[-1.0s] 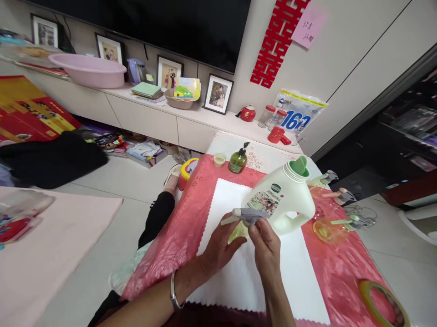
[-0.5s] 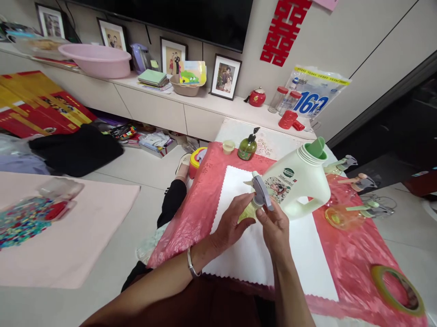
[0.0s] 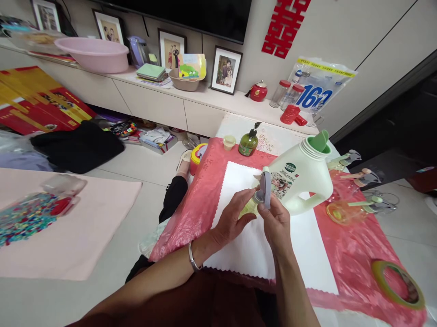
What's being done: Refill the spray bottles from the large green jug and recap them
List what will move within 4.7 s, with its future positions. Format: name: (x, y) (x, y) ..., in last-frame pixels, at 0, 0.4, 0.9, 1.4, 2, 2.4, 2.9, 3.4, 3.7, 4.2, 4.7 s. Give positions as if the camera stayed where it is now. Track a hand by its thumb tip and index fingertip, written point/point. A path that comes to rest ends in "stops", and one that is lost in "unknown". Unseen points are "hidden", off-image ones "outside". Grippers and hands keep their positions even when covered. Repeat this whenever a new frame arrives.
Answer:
clear yellow spray bottle: (251, 208) (250, 208) (249, 207) (246, 207) (246, 208) (245, 210) (246, 208) (246, 209) (246, 207) (250, 210) (274, 234)
grey trigger spray head: (265, 188) (268, 191) (266, 193) (264, 194) (258, 199) (255, 195) (257, 190) (258, 189) (259, 189) (271, 192) (310, 211)
left hand: (258, 218)/(256, 192) (256, 216)/(255, 192) (256, 215)/(255, 192) (254, 214)/(252, 191) (253, 218)/(251, 191) (255, 216)/(254, 194) (255, 217)/(252, 191) (255, 217)/(252, 191) (256, 217)/(248, 187) (253, 224)/(242, 188) (267, 251)/(262, 211)
right hand: (259, 203)/(258, 190) (256, 203)/(258, 193) (256, 202)/(255, 193) (252, 202)/(260, 186) (255, 203)/(256, 193) (249, 202)/(256, 192) (252, 201)/(256, 191) (253, 201)/(255, 193) (253, 201)/(250, 192) (262, 205)/(258, 195) (290, 231)/(284, 212)

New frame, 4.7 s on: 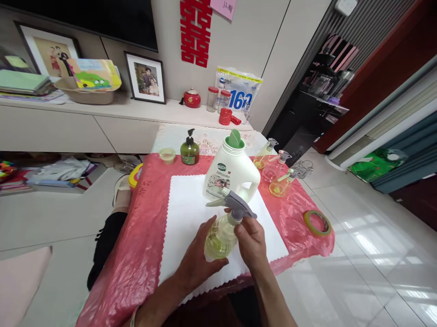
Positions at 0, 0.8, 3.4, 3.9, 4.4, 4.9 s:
clear yellow spray bottle: (221, 238) hidden (290, 205) stops
grey trigger spray head: (236, 205) hidden (310, 190) stops
dark green pump bottle: (190, 153) (190, 153) (181, 188) (194, 223) stops
black pump head: (190, 135) (190, 135) (177, 168) (202, 207) (198, 207) (196, 205)
left hand: (226, 255)/(214, 216) (195, 234)/(196, 216) (189, 194)/(178, 173) (208, 233)/(191, 206) stops

